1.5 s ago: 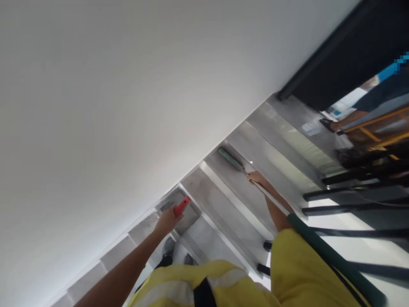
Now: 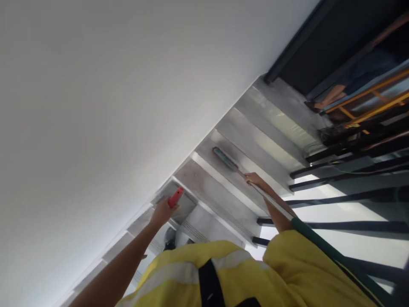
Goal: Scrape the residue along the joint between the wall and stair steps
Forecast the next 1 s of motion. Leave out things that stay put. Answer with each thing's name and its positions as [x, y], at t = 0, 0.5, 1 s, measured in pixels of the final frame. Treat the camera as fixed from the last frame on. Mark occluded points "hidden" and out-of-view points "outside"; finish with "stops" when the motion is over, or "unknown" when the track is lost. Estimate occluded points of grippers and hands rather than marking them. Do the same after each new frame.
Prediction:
green broom with long metal handle: hidden [282, 215] [275, 229]

